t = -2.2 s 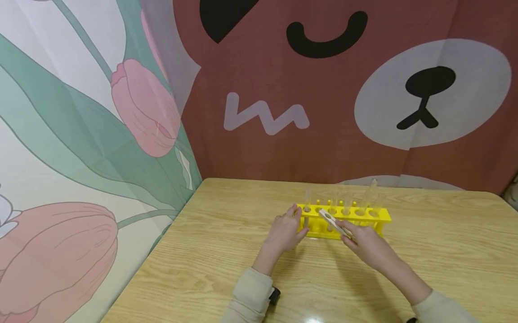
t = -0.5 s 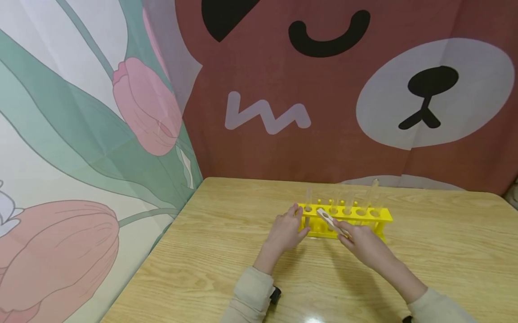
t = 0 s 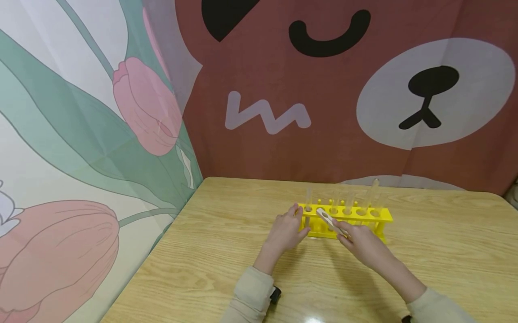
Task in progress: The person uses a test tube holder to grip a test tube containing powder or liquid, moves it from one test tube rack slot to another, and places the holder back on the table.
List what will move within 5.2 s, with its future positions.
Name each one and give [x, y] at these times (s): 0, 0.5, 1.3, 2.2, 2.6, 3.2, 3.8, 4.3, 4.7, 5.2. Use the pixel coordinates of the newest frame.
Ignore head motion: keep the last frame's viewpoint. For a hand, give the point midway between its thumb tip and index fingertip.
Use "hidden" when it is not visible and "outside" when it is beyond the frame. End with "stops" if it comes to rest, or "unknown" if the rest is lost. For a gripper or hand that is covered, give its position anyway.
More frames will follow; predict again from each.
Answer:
white test tube holder clamp: [333, 223] [331, 222] [329, 222] [327, 221] [326, 221] [325, 219] stops
right hand: [337, 229] [335, 229] [333, 228] [332, 228] [331, 227] [332, 226] [332, 225] [331, 224] stops

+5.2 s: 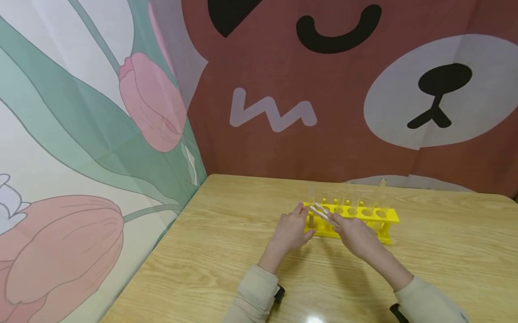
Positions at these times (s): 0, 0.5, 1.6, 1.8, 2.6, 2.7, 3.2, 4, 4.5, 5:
white test tube holder clamp: [327, 217] [325, 216] [323, 215] [322, 214] [321, 213] [321, 213] [320, 213] stops

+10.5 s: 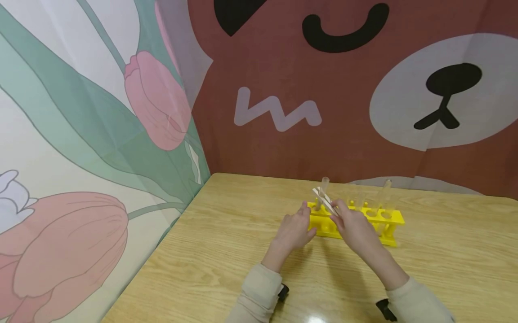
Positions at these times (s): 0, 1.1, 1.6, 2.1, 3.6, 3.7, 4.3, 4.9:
white test tube holder clamp: [327, 203] [330, 202] [332, 200] [334, 198] [344, 198] stops
clear glass test tube: [321, 196] [324, 194] [326, 192] [328, 190] [337, 188] [338, 188] [342, 189] [342, 191]
right hand: [332, 212] [335, 211] [338, 209] [339, 207] [349, 207] [351, 208] stops

